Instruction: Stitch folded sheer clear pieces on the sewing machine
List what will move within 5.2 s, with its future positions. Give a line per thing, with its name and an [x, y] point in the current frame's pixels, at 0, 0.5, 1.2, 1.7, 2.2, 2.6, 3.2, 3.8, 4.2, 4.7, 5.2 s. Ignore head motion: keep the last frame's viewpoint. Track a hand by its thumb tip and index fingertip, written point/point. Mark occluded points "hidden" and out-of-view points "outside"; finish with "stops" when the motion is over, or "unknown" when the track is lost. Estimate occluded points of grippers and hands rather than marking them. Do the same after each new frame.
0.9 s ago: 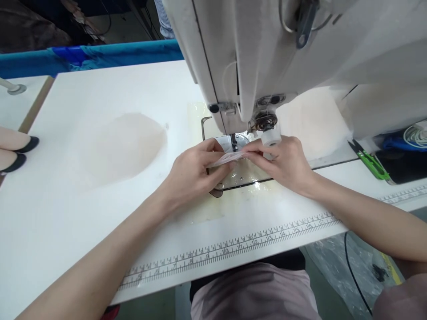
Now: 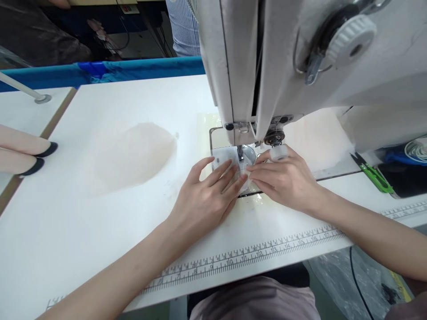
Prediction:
sheer translucent fabric piece: [244, 173] [242, 164] [243, 165] [242, 163] [243, 159] [240, 168] [235, 166] [244, 164] stops
left hand: [235, 189]/[251, 177] [236, 177]/[247, 166] [235, 184]/[248, 172] [235, 179]/[247, 167] [236, 176]/[245, 165] [239, 185]/[228, 166] [221, 171]/[235, 167] [232, 183]/[247, 168] [236, 184]/[247, 168] [236, 183]/[247, 167] [233, 183]/[242, 165]
right hand: [254, 173]/[253, 179] [256, 162]/[251, 167] [256, 171]/[248, 170] [256, 166]/[249, 163] [257, 166]/[250, 161] [266, 164]/[258, 172] [249, 185]/[246, 185] [255, 167]/[252, 162] [253, 165]/[252, 159] [254, 165]/[251, 160] [258, 171]/[248, 172]

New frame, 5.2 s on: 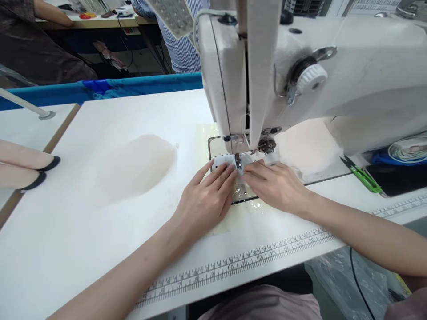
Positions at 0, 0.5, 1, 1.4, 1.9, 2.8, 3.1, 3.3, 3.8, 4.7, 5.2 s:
sheer translucent fabric piece: [240, 172] [240, 172] [239, 170] [239, 168] [238, 168] [237, 167] [241, 167] [244, 196] [208, 217] [139, 259] [121, 245]
left hand: [232, 189]/[240, 172] [232, 189]/[240, 174] [232, 185]/[239, 170] [233, 185]/[238, 170] [233, 182]/[238, 168] [234, 177]/[234, 157] [234, 182]/[241, 165] [233, 194]/[238, 195] [196, 221]/[174, 216] [102, 269]/[122, 228] [134, 261]/[150, 245]
right hand: [255, 176]/[246, 178] [254, 178]/[250, 186] [253, 175]/[248, 182] [246, 183]/[246, 181] [245, 183]/[245, 178] [247, 178]/[244, 167] [257, 173]/[247, 177] [256, 203]/[251, 193] [247, 227]/[249, 218] [143, 242]/[149, 226] [131, 249]/[117, 226]

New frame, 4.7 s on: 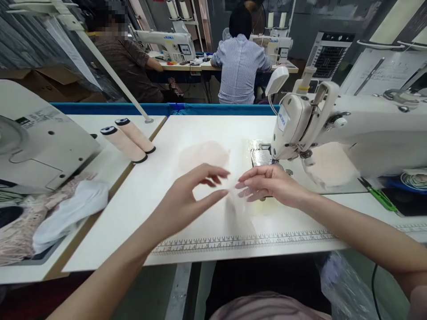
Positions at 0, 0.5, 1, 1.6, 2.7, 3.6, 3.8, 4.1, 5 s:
sheer translucent fabric piece: [239, 194] [228, 187] [201, 146] [203, 159] [209, 157] stops
sheer translucent fabric piece: hidden hidden hidden hidden [331, 159] [371, 224] [350, 218] [328, 228] [321, 218]
left hand: [229, 190]/[231, 178] [226, 201]/[226, 200] [188, 138]/[191, 132] [190, 156]/[190, 146] [238, 193]/[255, 181] [328, 180]/[331, 168] [317, 190]/[304, 198] [307, 209]/[298, 219] [299, 199]/[288, 192]
right hand: [244, 184]/[239, 182] [244, 183]/[235, 173] [219, 151]/[213, 132] [223, 158]/[215, 142] [324, 184]/[309, 183] [345, 214]/[358, 220] [323, 193]/[345, 208] [305, 185]/[310, 200] [300, 169]/[299, 185]

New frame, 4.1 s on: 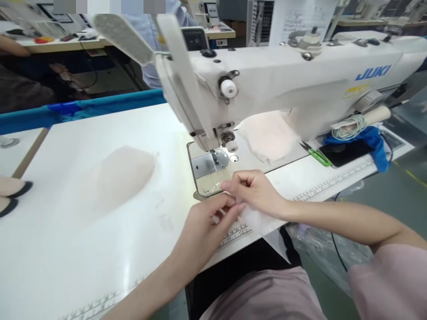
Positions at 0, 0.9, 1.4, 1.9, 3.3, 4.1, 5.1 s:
sheer translucent fabric piece: [262, 224] [256, 213] [238, 209] [229, 196] [221, 200] [227, 190] [224, 179]
left hand: [242, 207]/[236, 220] [231, 199]/[223, 191] [221, 180]/[217, 192] [210, 182]/[214, 178] [213, 188]/[216, 183] [217, 188]/[221, 181] [221, 190]/[221, 178]
right hand: [219, 189]/[241, 198] [224, 163]/[232, 180] [223, 190]/[222, 182] [219, 180]/[218, 179] [226, 194]/[229, 203] [220, 171]/[220, 174] [228, 157]/[228, 155]

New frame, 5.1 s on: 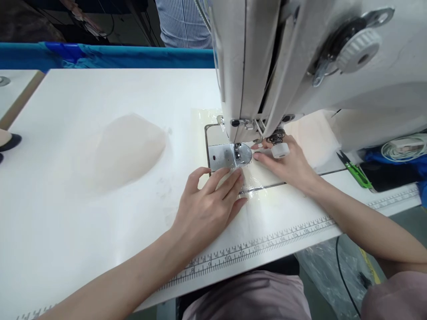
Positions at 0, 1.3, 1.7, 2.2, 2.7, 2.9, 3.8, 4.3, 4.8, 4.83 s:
sheer translucent fabric piece: [248, 180] [244, 182] [246, 175] [245, 171] [247, 170] [246, 171] [248, 182] [249, 169] [247, 182] [247, 181]
left hand: [244, 193]/[246, 178] [242, 188]/[247, 175] [243, 187]/[247, 168] [244, 184]/[244, 165] [244, 184]/[244, 166] [242, 182]/[244, 164] [240, 187]/[237, 187] [245, 174]/[235, 190] [238, 197]/[249, 186] [237, 198]/[249, 186]
right hand: [257, 153]/[256, 150] [257, 170]/[245, 165] [260, 164]/[248, 160] [259, 164]/[247, 159] [259, 163]/[247, 154] [259, 162]/[246, 152] [261, 190]/[262, 186] [260, 166]/[251, 166] [259, 185]/[254, 190] [259, 185]/[254, 190]

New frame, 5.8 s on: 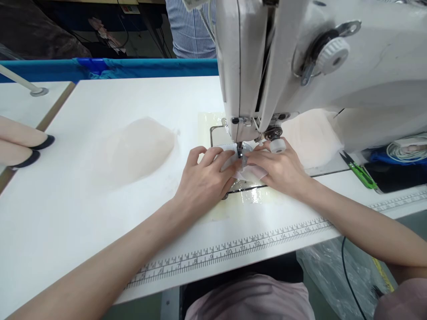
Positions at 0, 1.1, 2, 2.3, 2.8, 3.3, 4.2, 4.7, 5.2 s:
sheer translucent fabric piece: [247, 168] [245, 168] [242, 162] [242, 161] [241, 159] [241, 158] [238, 161] [243, 165] [243, 164]
left hand: [234, 171]/[244, 164] [235, 183]/[245, 175] [236, 171]/[242, 165] [234, 168]/[241, 163] [232, 163]/[240, 160] [232, 163]/[241, 160] [231, 164]/[233, 167] [239, 176]/[245, 166] [245, 182]/[246, 164]
right hand: [252, 164]/[246, 161] [254, 171]/[250, 179] [252, 166]/[247, 167] [252, 163]/[247, 165] [253, 160]/[246, 163] [253, 159]/[246, 161] [256, 172]/[243, 173] [254, 162]/[251, 160] [254, 161]/[251, 161]

